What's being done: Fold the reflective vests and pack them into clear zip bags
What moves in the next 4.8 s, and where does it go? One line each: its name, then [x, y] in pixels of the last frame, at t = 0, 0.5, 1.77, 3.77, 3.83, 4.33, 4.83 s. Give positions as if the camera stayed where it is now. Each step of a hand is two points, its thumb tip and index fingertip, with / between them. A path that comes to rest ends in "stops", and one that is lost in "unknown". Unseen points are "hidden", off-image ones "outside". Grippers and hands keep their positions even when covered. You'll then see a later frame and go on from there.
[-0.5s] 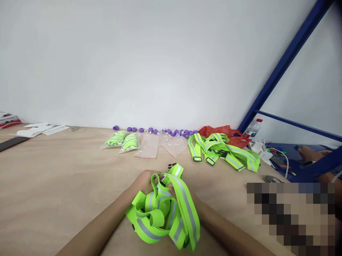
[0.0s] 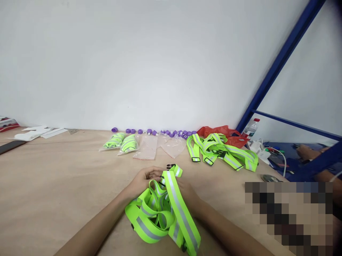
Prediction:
neon green reflective strap vest: [165, 210] [165, 210] [164, 211] [168, 213] [167, 213] [170, 210] [166, 184]
left hand: [164, 178]/[164, 174] [167, 195]/[171, 190] [166, 199]/[172, 188] [168, 201]/[167, 198] [169, 201]/[167, 198] [169, 195]/[169, 194] [142, 160]/[146, 160]
right hand: [167, 193]/[163, 194] [169, 188]/[167, 188] [168, 194]/[166, 197] [169, 182]/[174, 189] [169, 181]/[173, 189] [178, 172]/[179, 178] unknown

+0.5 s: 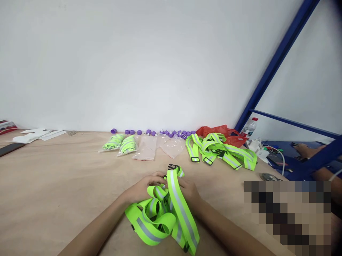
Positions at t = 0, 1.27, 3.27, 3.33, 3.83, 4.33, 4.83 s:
neon green reflective strap vest: [165, 210] [164, 211] [167, 213] [167, 213] [170, 210] [165, 184] [166, 171]
left hand: [166, 196]/[171, 190] [166, 200]/[171, 188] [168, 202]/[166, 198] [168, 201]/[166, 198] [168, 195]/[169, 194] [141, 161]/[145, 161] [118, 148]/[123, 147]
right hand: [168, 189]/[166, 189] [168, 194]/[166, 197] [168, 182]/[173, 189] [168, 182]/[173, 189] [177, 172]/[178, 178] unknown

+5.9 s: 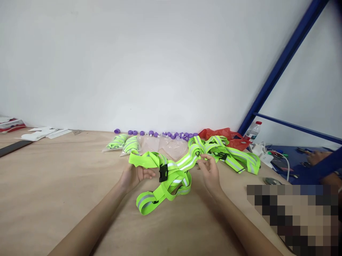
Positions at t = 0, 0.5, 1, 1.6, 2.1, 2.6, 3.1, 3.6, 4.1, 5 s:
neon green reflective strap vest: [169, 174] [165, 192] [163, 189] [164, 188] [172, 193] [175, 192] [178, 192] [176, 191] [176, 191] [180, 188]
left hand: [141, 155]/[151, 161] [155, 176]/[166, 176] [143, 162]/[158, 160] [150, 166]/[161, 162] [165, 179]/[171, 173] unknown
right hand: [198, 160]/[201, 157] [170, 206]/[170, 173] [169, 213]/[166, 176] [173, 202]/[170, 172] [189, 174]/[186, 172] [201, 165]/[193, 178] [203, 163]/[192, 174] [196, 167]/[192, 169] [198, 168]/[194, 169] [226, 161]/[241, 153]

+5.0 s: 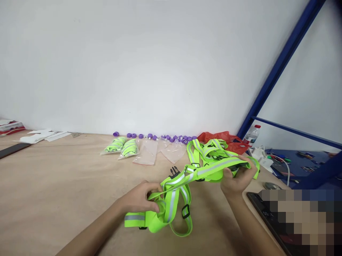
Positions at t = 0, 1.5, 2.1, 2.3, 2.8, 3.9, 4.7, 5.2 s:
neon green reflective strap vest: [176, 193] [185, 179] [181, 145] [166, 134] [149, 192] [163, 191] [160, 191] [164, 189]
right hand: [223, 165]/[238, 158] [214, 64]/[251, 13] [292, 24]/outside [322, 40]/outside unknown

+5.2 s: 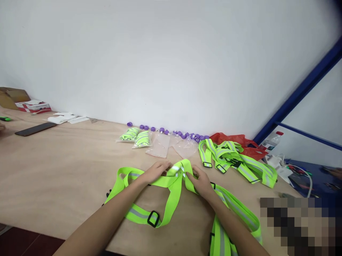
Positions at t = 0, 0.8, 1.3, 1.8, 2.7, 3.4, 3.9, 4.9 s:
neon green reflective strap vest: [176, 181] [183, 186] [183, 185] [183, 184] [184, 180] [182, 181] [187, 188] [185, 195]
left hand: [172, 160]/[175, 173] [175, 178]/[179, 163] [167, 182]/[185, 172] [169, 171]/[181, 167] [169, 163]/[178, 161] [175, 174]/[183, 160] [185, 187]/[193, 183] [185, 191]/[189, 189]
right hand: [185, 172]/[183, 171] [198, 164]/[195, 169] unknown

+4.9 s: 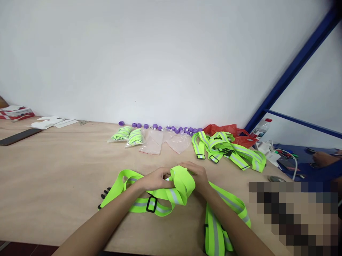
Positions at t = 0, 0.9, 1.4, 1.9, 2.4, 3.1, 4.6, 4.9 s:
neon green reflective strap vest: [179, 188] [177, 189] [176, 189] [176, 190] [177, 182] [170, 157] [176, 148] [177, 146]
left hand: [178, 185]/[183, 182] [174, 170]/[174, 177] [173, 168]/[176, 175] [173, 173]/[176, 176] [172, 164]/[173, 158] [165, 98]/[165, 94] [156, 97]/[156, 81] [146, 95]/[143, 78]
right hand: [182, 169]/[177, 166] [181, 169]/[176, 166] [183, 168]/[177, 166] [186, 167]/[180, 161] [188, 166]/[182, 157] [195, 184]/[190, 185] [194, 134]/[192, 132] [194, 133]/[194, 137]

